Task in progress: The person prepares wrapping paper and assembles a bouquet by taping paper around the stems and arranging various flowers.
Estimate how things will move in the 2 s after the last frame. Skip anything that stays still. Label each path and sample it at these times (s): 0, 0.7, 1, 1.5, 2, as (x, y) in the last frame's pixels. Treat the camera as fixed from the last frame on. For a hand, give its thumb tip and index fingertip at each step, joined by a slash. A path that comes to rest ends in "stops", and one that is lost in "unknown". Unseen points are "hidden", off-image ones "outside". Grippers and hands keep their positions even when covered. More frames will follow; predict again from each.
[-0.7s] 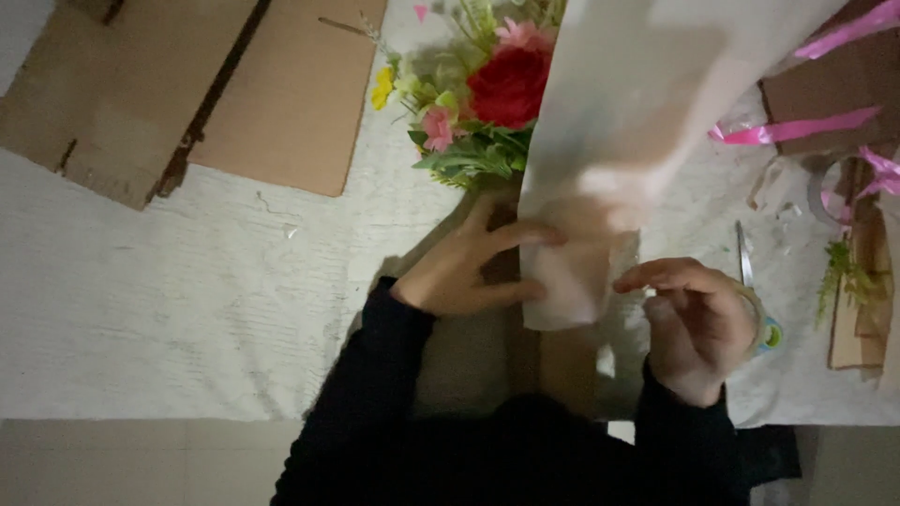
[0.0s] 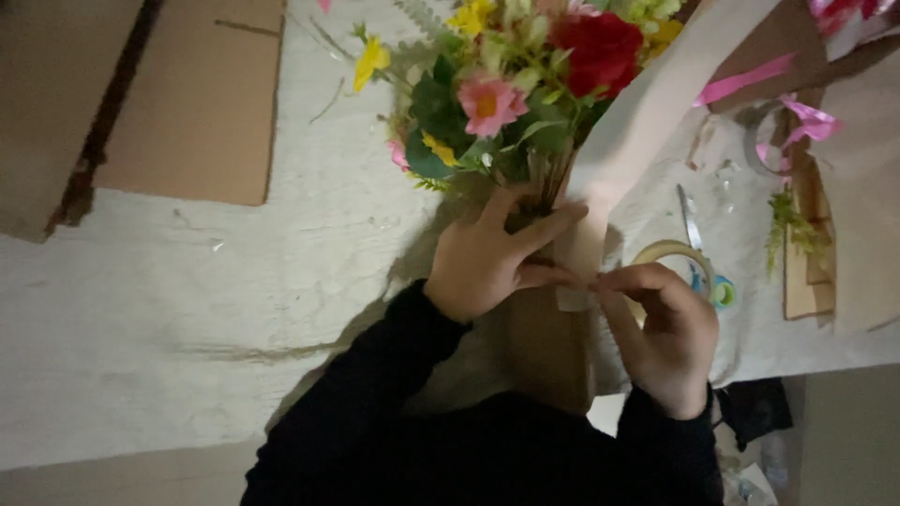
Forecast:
flower bouquet with brown cardboard wrap: (527, 162) (553, 161) (553, 162) (551, 159) (548, 172)
translucent white wrapping paper: (644, 119) (676, 111) (671, 113) (670, 107) (680, 120)
small piece of clear tape: (575, 298) (589, 262) hidden hidden hidden
left hand: (574, 281)/(577, 208) (576, 288)/(594, 202) (574, 287)/(595, 195) (565, 285)/(585, 201) (577, 298)/(577, 200)
right hand: (606, 287)/(609, 287) (595, 254)/(599, 252) (603, 248)/(632, 226) (575, 255)/(608, 236) (574, 276)/(636, 209)

